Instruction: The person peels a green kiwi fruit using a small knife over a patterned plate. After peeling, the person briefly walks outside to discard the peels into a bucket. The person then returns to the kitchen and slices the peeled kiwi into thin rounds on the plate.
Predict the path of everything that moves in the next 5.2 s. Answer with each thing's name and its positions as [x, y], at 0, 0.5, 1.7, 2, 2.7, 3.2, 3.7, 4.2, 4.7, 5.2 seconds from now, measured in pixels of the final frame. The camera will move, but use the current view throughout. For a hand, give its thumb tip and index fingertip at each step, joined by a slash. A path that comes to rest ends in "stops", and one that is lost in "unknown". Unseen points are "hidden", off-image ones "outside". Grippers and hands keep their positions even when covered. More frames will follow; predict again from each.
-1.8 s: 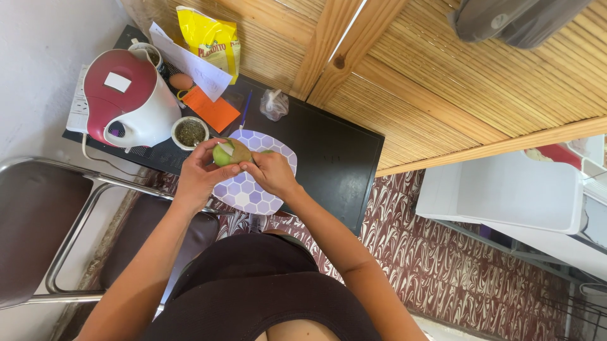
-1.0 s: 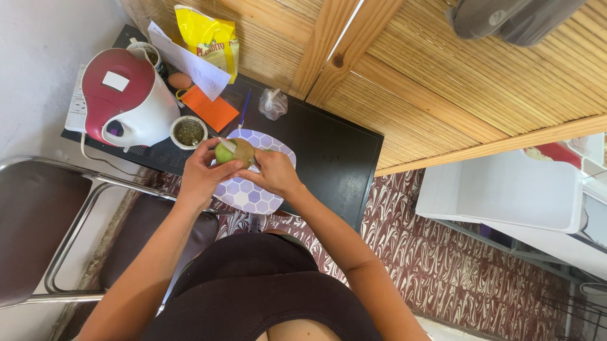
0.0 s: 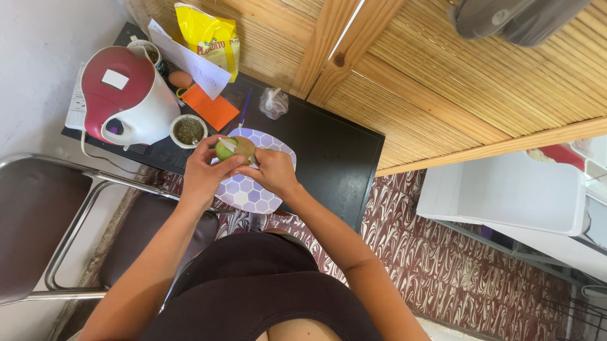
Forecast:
green kiwi fruit: [229, 150] [228, 152] [230, 149] [230, 148] [228, 152] [230, 151] [229, 151] [232, 154] [216, 165] [225, 167]
small knife: [245, 157] [251, 157] [241, 138] [245, 143] [242, 149] [240, 151] [238, 151] [240, 160] [250, 153] [253, 154]
left hand: [242, 157]/[225, 137] [229, 150]/[228, 134] [239, 162]/[233, 134] [239, 162]/[233, 135] [234, 151]/[232, 137] [233, 147]/[233, 141] [230, 145]/[231, 144] [231, 147]/[232, 151] [211, 162]/[226, 151] [223, 166]/[228, 154]
right hand: [234, 170]/[260, 167] [239, 162]/[260, 168] [238, 170]/[264, 162] [238, 171]/[264, 165] [233, 179]/[265, 168] [234, 176]/[265, 166] [233, 171]/[259, 162] [237, 169]/[260, 168] [251, 148]/[260, 170] [257, 149]/[264, 172]

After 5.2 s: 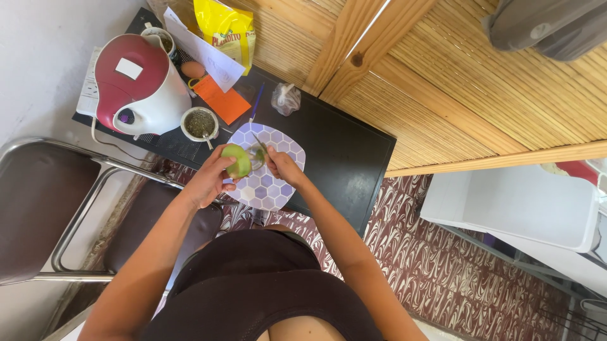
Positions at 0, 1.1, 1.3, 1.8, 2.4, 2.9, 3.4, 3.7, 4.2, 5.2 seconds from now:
green kiwi fruit: [236, 161] [246, 160] [243, 158] [245, 158] [253, 159] stops
small knife: [264, 149] [263, 159] [266, 150] [269, 154] [269, 151] [269, 154] [266, 153] [265, 152] [257, 149] [272, 168]
left hand: [234, 160]/[240, 148] [242, 155]/[251, 147] [234, 154]/[245, 143] [235, 149]/[250, 139] [246, 144]/[259, 146] [248, 141]/[263, 145] [248, 142]/[261, 150] [247, 140]/[258, 151] [244, 142]/[244, 138] [254, 154]/[250, 140]
right hand: [268, 144]/[274, 167] [255, 167]/[274, 168] [269, 151]/[282, 166] [253, 177]/[277, 166] [248, 179]/[276, 162] [252, 174]/[275, 162] [255, 165]/[277, 161] [257, 163]/[272, 157] [260, 152]/[267, 170] [267, 170]/[281, 176]

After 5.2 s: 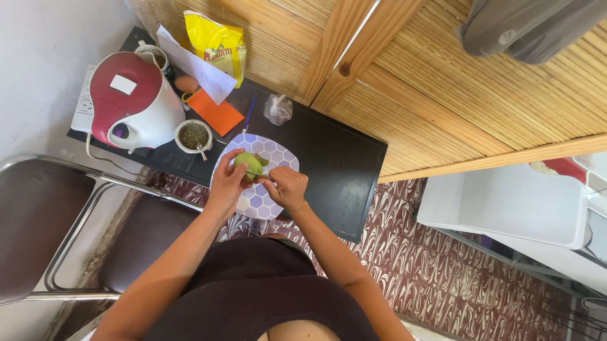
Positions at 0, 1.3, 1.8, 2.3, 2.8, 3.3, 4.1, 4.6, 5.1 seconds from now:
green kiwi fruit: [248, 167] [244, 168] [246, 171] [252, 167] [253, 177] [257, 186] [254, 179] [254, 173] [253, 168]
small knife: [265, 176] [274, 160] [283, 173] [288, 178] [271, 167] [261, 174] [258, 176] [256, 169] [259, 165]
left hand: [247, 163]/[243, 150] [229, 162]/[242, 161] [237, 170]/[245, 152] [250, 172]/[248, 142] [244, 167]/[252, 160] [255, 173]/[265, 170] [261, 161]/[266, 170] [257, 153]/[262, 176] [254, 148]/[259, 168]
right hand: [259, 179]/[274, 184] [272, 162]/[272, 170] [267, 177]/[277, 185] [271, 184]/[283, 190] [256, 195]/[280, 178] [257, 208]/[269, 177] [257, 201]/[275, 177] [254, 191]/[276, 172] [255, 183]/[275, 169]

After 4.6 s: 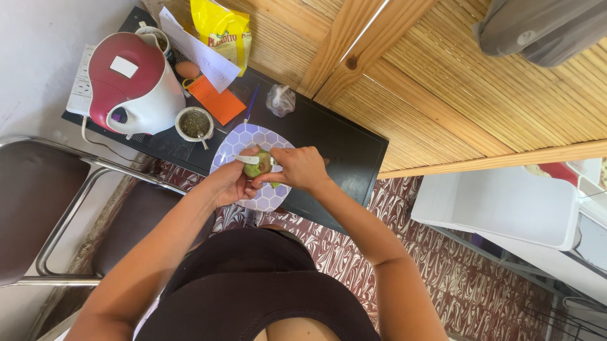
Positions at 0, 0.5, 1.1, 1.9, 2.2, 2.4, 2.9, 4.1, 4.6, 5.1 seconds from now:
green kiwi fruit: [257, 165] [256, 159] [252, 155] [234, 153] [235, 157] [242, 165] [251, 174] [249, 165] [250, 160] [253, 153]
small knife: [260, 161] [262, 157] [254, 152] [270, 157] [276, 159] [276, 157] [265, 163] [259, 159] [257, 152] [263, 143]
left hand: [260, 145]/[265, 168] [257, 139]/[262, 160] [243, 142]/[243, 146] [224, 140]/[241, 150] [228, 141]/[244, 155] [241, 145]/[251, 164] [260, 149]/[257, 173] [252, 146]/[257, 168] [248, 143]/[264, 157] [264, 170]/[257, 136]
right hand: [257, 183]/[280, 165] [258, 174]/[278, 162] [255, 159]/[264, 164] [270, 162]/[282, 171] [269, 163]/[284, 168] [265, 162]/[273, 166] [255, 194]/[265, 166] [253, 176]/[275, 166] [258, 157]/[271, 163] [264, 148]/[275, 164]

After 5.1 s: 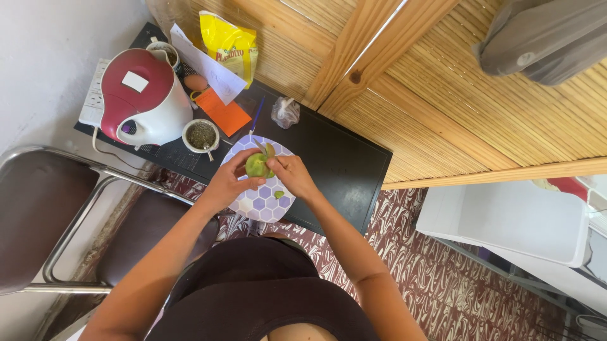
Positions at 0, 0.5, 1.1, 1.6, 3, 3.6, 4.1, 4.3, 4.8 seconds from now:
green kiwi fruit: [257, 166] [259, 164] [257, 164] [253, 169] [222, 201] outside outside outside outside
small knife: [267, 155] [271, 157] [267, 159] [255, 166] [310, 179] [234, 242] outside outside outside
purple hexagon-patterned plate: [259, 178] [259, 178] [259, 178] [259, 178] [264, 185] [192, 286] outside outside outside
pile of kiwi peels: hidden hidden hidden hidden [266, 175] [181, 278] outside outside outside
left hand: [267, 183]/[261, 149] [268, 180]/[259, 149] [270, 176]/[256, 148] [266, 173]/[254, 155] [229, 209]/[216, 197] outside outside outside outside
right hand: [267, 161]/[278, 176] [263, 172]/[284, 174] [266, 166]/[273, 165] [263, 163]/[269, 177] [299, 192]/[305, 193] [236, 263]/[243, 262] outside outside outside

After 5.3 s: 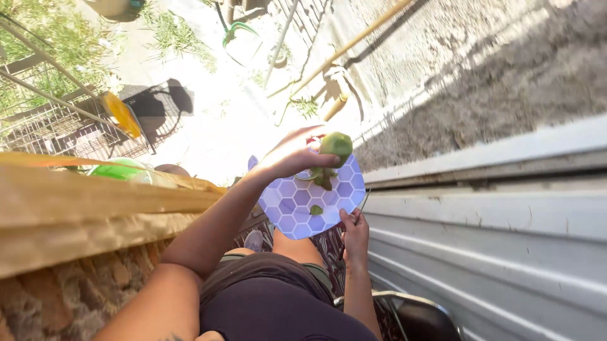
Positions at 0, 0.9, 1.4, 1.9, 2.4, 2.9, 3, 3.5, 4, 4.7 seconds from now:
green kiwi fruit: [336, 148] outside outside outside outside outside outside [245, 36] [353, 103] outside
small knife: [361, 208] outside outside outside outside outside outside [163, 57] [266, 184] outside
purple hexagon-patterned plate: [306, 186] outside outside outside outside outside outside [214, 72] [323, 177] outside
pile of kiwi peels: [322, 177] outside outside hidden hidden hidden hidden hidden hidden hidden
left hand: [338, 162]/[336, 140] outside outside outside outside outside outside [241, 27]/[249, 46] [347, 99]/[349, 101] outside
right hand: [342, 211]/[346, 215] outside outside outside outside outside outside [179, 48]/[180, 65] [285, 171]/[283, 188] outside

